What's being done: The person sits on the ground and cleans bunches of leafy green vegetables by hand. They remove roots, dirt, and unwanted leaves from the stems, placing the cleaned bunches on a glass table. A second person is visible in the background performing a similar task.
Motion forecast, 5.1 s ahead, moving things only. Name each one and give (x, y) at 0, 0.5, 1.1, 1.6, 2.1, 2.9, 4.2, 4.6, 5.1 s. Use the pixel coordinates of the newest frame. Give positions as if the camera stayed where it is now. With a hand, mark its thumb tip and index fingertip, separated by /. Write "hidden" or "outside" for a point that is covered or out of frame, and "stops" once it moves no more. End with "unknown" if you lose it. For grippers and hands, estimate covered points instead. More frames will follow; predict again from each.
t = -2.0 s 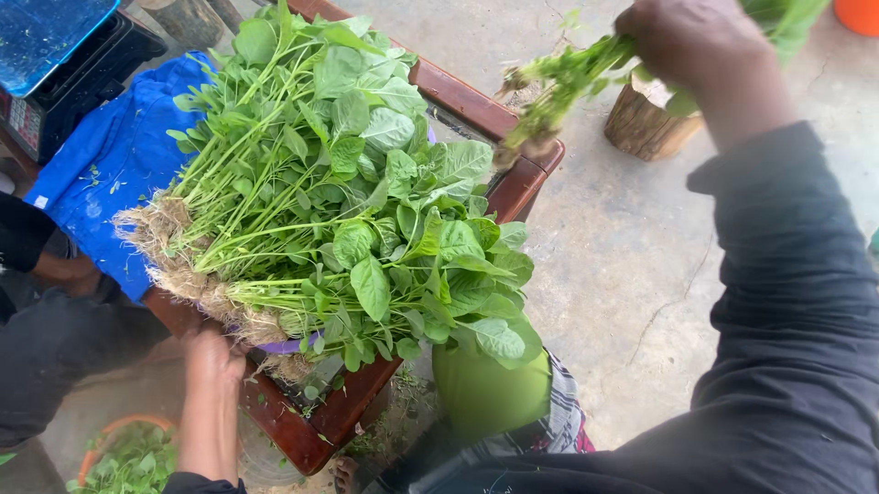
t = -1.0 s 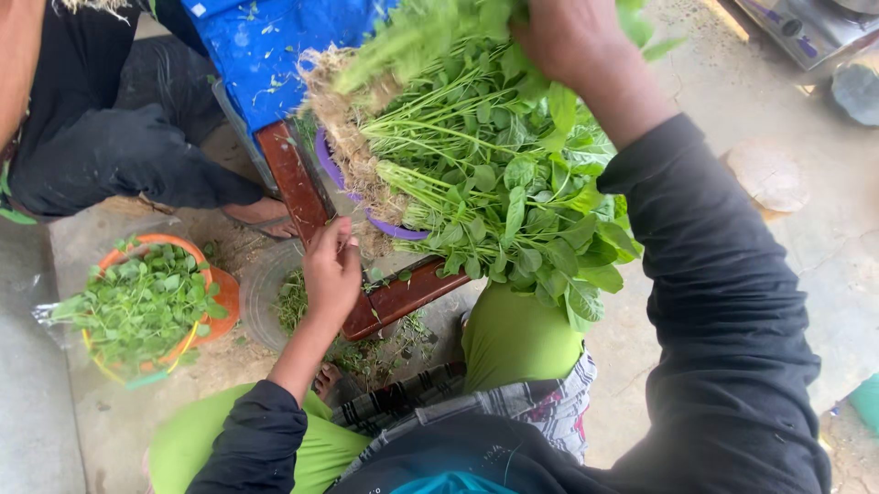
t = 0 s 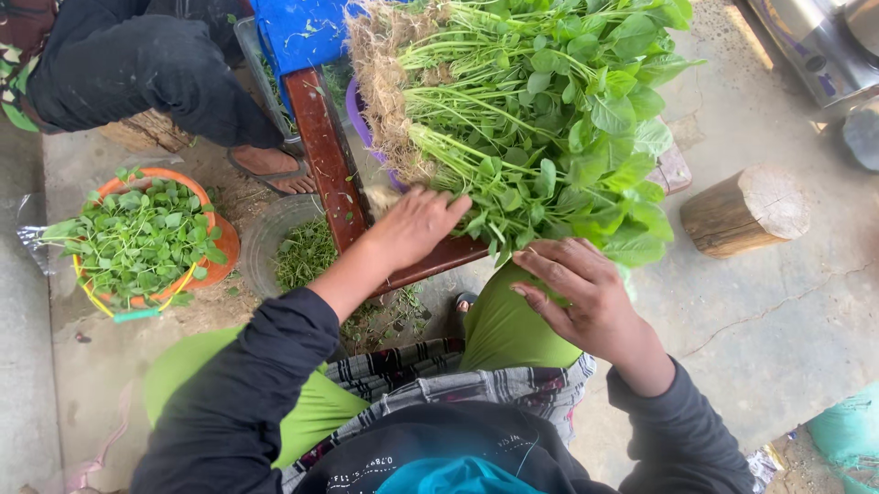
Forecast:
small bunch of leafy greens with roots: (508, 199) (464, 215) (392, 151) (276, 118) (145, 99) (105, 134) (137, 157) (233, 179) (141, 189)
single leafy stalk with root: hidden hidden hidden hidden hidden hidden hidden (350, 157) (662, 56)
left hand: (434, 215)/(457, 201) (390, 200)/(405, 175) (237, 183)/(235, 151) (235, 172)/(235, 159) (218, 191)/(229, 182) (195, 212)/(206, 190) (308, 227)/(284, 180) (299, 219)/(287, 201) (272, 201)/(266, 195)
right hand: (521, 291)/(524, 255) (477, 301)/(463, 278) (443, 235)/(427, 218) (449, 209)/(438, 194) (464, 217)/(455, 197) (552, 61)/(559, 56) (333, 231)/(314, 199) (393, 175)/(368, 146) (622, 75)/(616, 73)

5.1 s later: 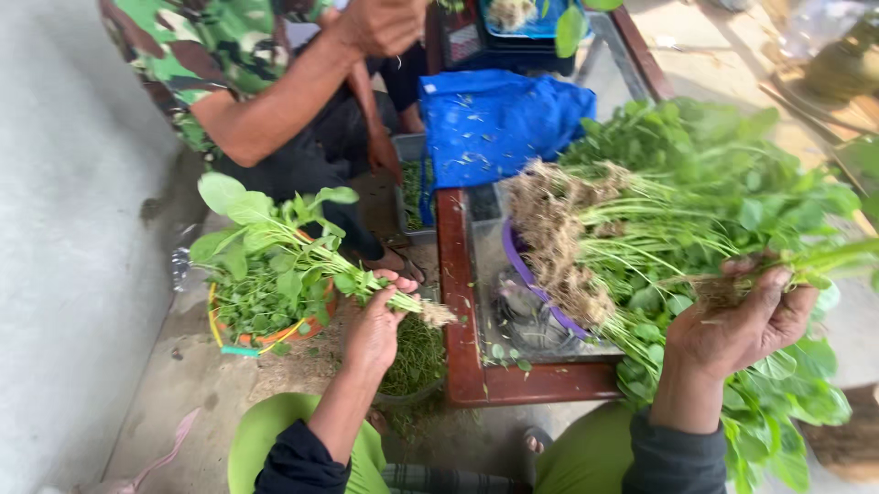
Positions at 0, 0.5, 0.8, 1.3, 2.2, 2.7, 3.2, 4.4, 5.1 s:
small bunch of leafy greens with roots: (309, 254) (303, 260) (306, 263) (306, 254) (320, 239) (321, 249) (390, 234) (361, 230) (373, 226)
single leafy stalk with root: (810, 266) (705, 266) hidden hidden hidden hidden hidden hidden hidden
left hand: (391, 284)/(388, 277) (395, 287)/(394, 271) (395, 286)/(393, 274) (400, 285)/(396, 273) (425, 316)/(411, 275) (427, 323)/(405, 273) (438, 336)/(438, 289) (419, 315)/(408, 283) (423, 320)/(415, 280)
right hand: (765, 270)/(757, 267) (611, 239)/(595, 244) (625, 253)/(629, 262) (452, 323)/(453, 282) (433, 328)/(437, 299) (441, 320)/(439, 311) (454, 302)/(457, 271) (434, 328)/(427, 312) (444, 323)/(437, 307)

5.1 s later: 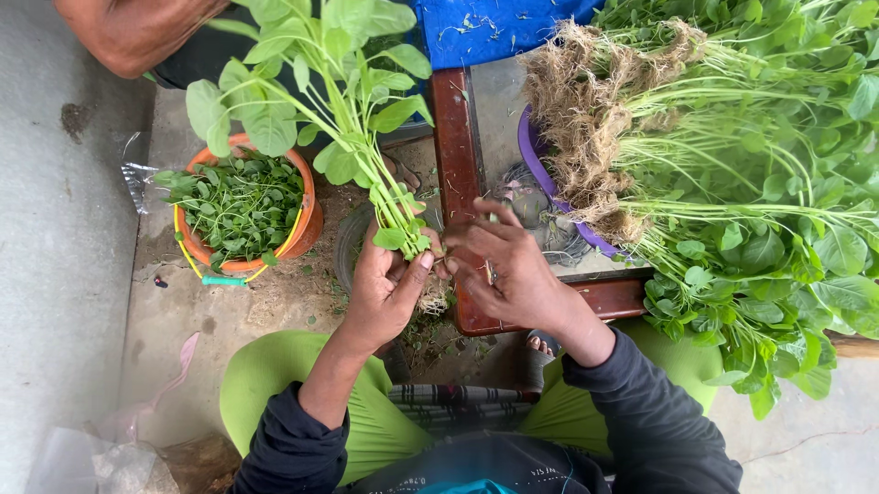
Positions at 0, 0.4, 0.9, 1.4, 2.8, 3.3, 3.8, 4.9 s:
small bunch of leafy greens with roots: (354, 140) (346, 148) (446, 150) (375, 143) (474, 163) (443, 164) (353, 154) (366, 161)
left hand: (431, 256)/(417, 208) (450, 266)/(437, 216) (475, 276)/(459, 230) (428, 255)/(415, 219) (441, 267)/(453, 251) (450, 266)/(452, 254) (444, 267)/(429, 240) (447, 270)/(434, 241)
right hand: (458, 261)/(447, 243) (475, 247)/(482, 244) (481, 239)/(485, 230) (502, 231)/(511, 224) (480, 233)/(478, 222) (490, 235)/(486, 216) (510, 212)/(514, 222) (464, 273)/(471, 271)

